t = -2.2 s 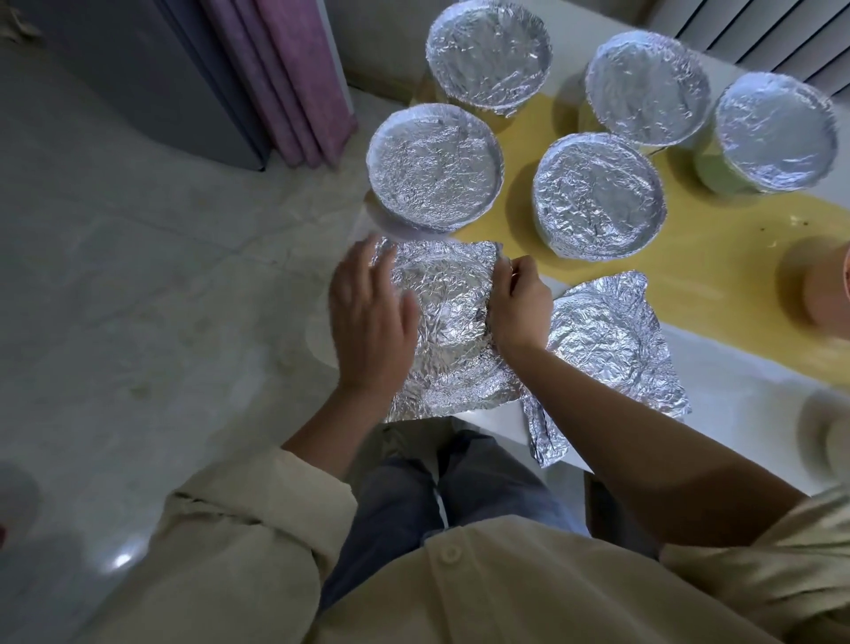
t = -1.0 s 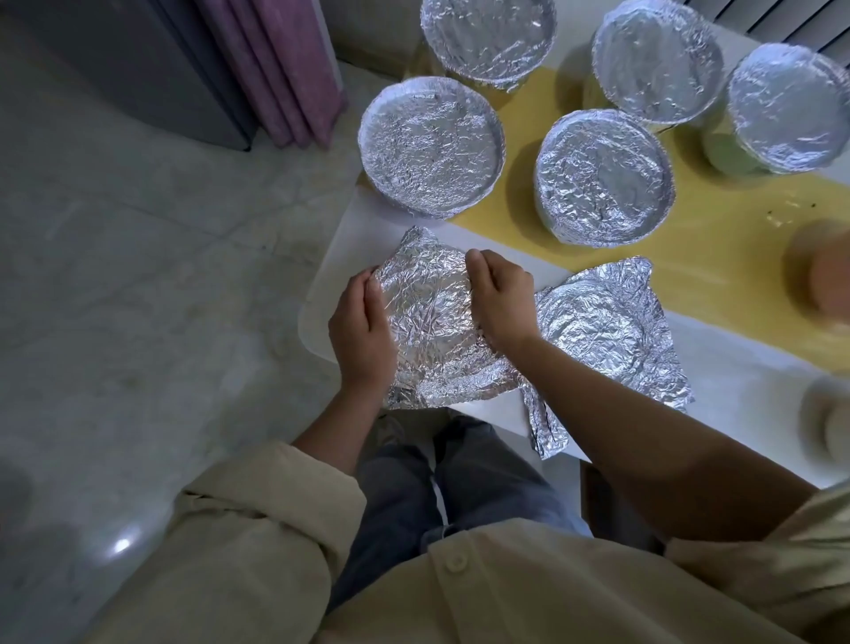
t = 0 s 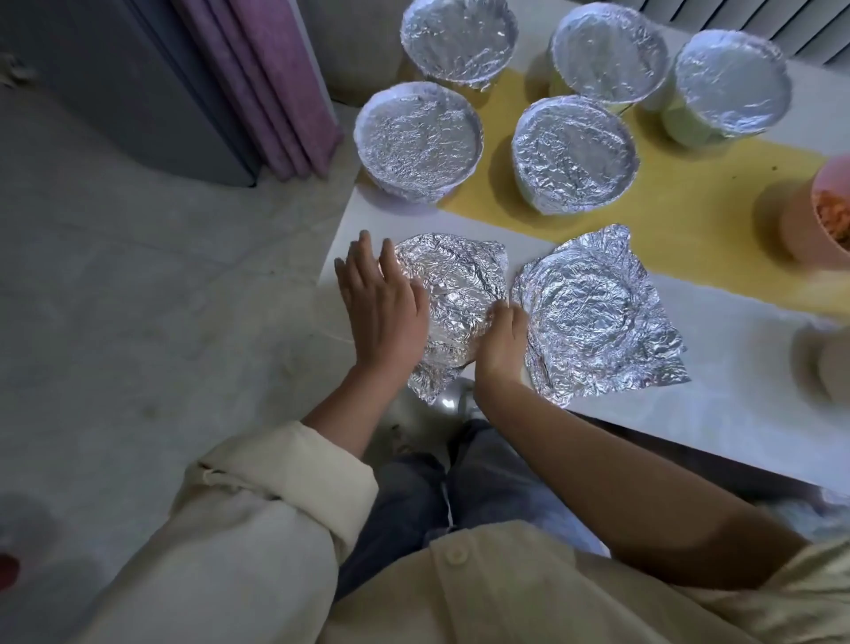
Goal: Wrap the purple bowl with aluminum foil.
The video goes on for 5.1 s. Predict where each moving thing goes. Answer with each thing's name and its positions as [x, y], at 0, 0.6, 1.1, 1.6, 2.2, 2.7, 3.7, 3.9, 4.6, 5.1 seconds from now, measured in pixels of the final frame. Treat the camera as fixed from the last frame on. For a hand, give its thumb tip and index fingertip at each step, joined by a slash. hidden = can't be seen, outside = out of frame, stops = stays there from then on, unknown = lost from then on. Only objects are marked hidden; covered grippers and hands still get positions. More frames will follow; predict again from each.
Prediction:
foil-covered purple bowl: [441, 305] [437, 303] [436, 301] [440, 297] [438, 298] [446, 300] [445, 288] stops
left hand: [410, 280]/[383, 248] [417, 284]/[392, 254] [364, 287]/[383, 303] [379, 252]/[381, 270] [418, 290]/[391, 258] [379, 286]/[380, 263] [353, 316]/[361, 324] [370, 326]/[374, 335] [399, 329]/[395, 341] [390, 329]/[390, 338]
right hand: [504, 305]/[496, 301] [466, 250]/[462, 235] [468, 244]/[474, 271] [497, 254]/[487, 283] [446, 252]/[441, 228] [462, 231]/[452, 245] [409, 367]/[416, 343] [412, 357]/[426, 355] [406, 349]/[424, 362] [426, 357]/[436, 358]

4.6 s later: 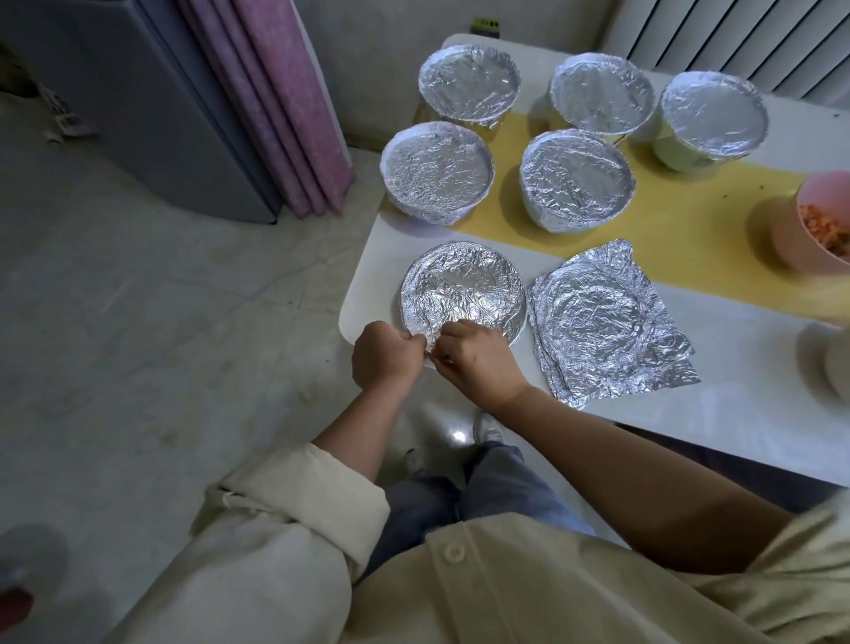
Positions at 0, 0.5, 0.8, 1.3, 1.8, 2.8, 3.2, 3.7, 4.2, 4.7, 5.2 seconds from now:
left hand: [424, 334]/[419, 346] [415, 334]/[414, 344] [431, 335]/[424, 360] [421, 334]/[427, 354] [420, 314]/[415, 344] [429, 331]/[429, 343] [429, 321]/[432, 346] [427, 339]/[435, 344] [418, 330]/[430, 339] [432, 341]/[434, 347] [427, 339]/[432, 344]
right hand: [432, 349]/[448, 363] [449, 358]/[459, 358] [443, 357]/[457, 363] [440, 349]/[454, 357] [457, 351]/[464, 357] [439, 348]/[447, 347] [452, 342]/[464, 352] [447, 338]/[459, 350] [455, 348]/[467, 353] [446, 340]/[462, 351] [451, 356]/[464, 346]

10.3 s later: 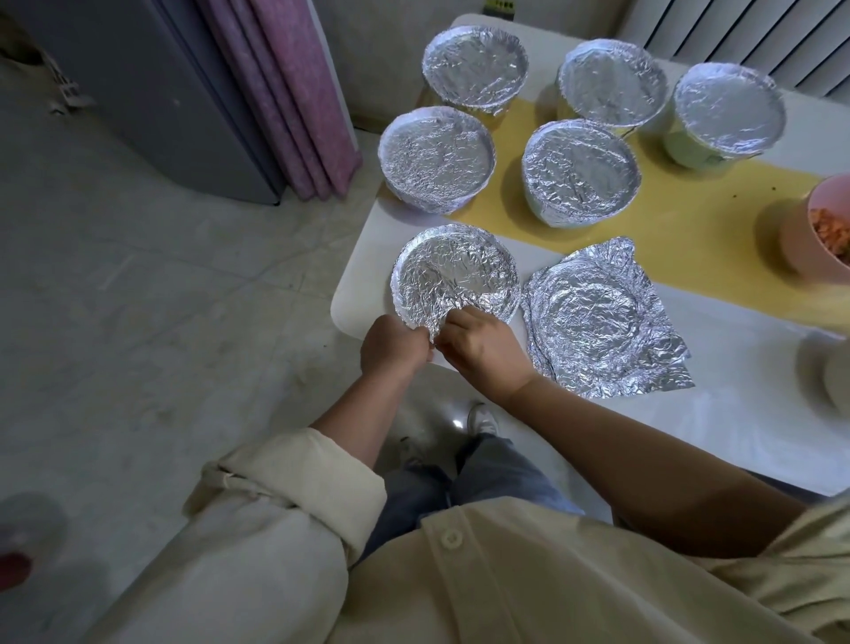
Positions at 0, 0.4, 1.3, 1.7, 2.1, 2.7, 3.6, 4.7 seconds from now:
right hand: [441, 336]/[449, 348] [458, 339]/[466, 340] [448, 342]/[451, 349] [439, 339]/[451, 349] [433, 350]/[446, 344] [444, 339]/[459, 351] [457, 341]/[465, 345] [465, 342]/[475, 349]

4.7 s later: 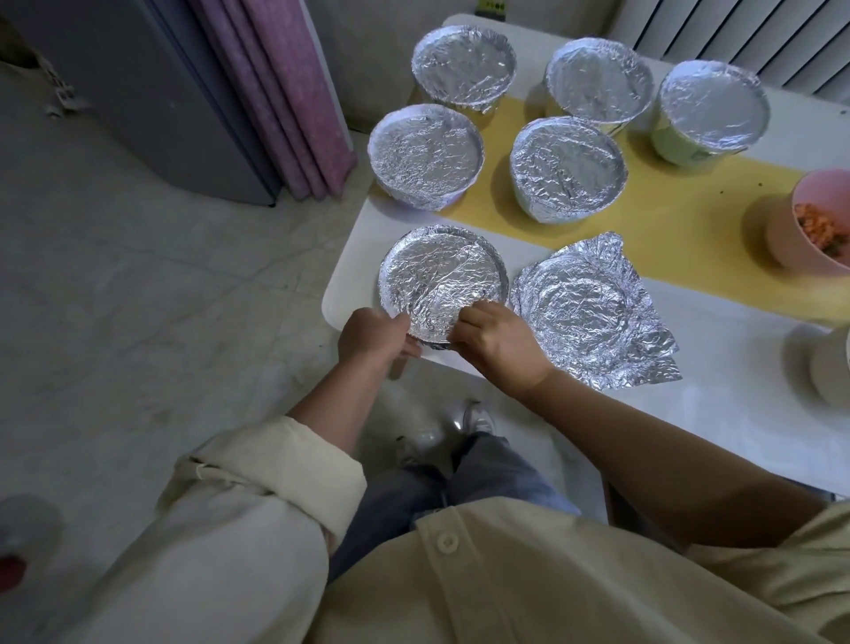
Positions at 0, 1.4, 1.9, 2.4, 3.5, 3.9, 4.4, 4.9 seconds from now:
left hand: [402, 319]/[407, 337] [402, 323]/[409, 338] [417, 332]/[420, 336] [411, 333]/[402, 334] [412, 313]/[422, 349] [413, 327]/[424, 346] [395, 312]/[399, 331] [394, 302]/[397, 323]
right hand: [453, 335]/[463, 342] [439, 340]/[456, 344] [431, 333]/[447, 345] [438, 343]/[443, 345] [450, 336]/[458, 340] [434, 335]/[443, 344] [434, 334]/[438, 342] [506, 267]/[514, 251]

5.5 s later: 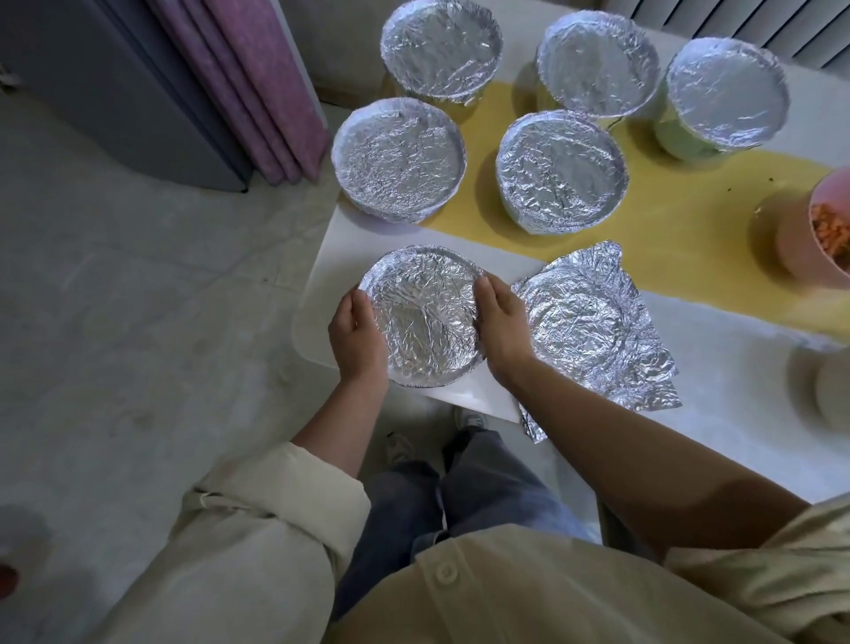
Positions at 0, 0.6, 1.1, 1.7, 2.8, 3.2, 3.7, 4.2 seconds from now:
foil-covered purple bowl: [422, 316] [424, 319] [426, 318] [408, 308] [385, 309] stops
left hand: [358, 295]/[377, 310] [376, 260]/[392, 241] [382, 260]/[393, 247] [344, 274]/[356, 266] [311, 293]/[341, 308] [308, 292]/[335, 314] [309, 309]/[332, 323] [310, 324]/[328, 350]
right hand: [478, 281]/[464, 288] [450, 257]/[439, 243] [446, 255]/[431, 252] [451, 232]/[441, 228] [444, 263]/[446, 250] [443, 267]/[430, 266] [463, 291]/[466, 318] [453, 315]/[458, 341]

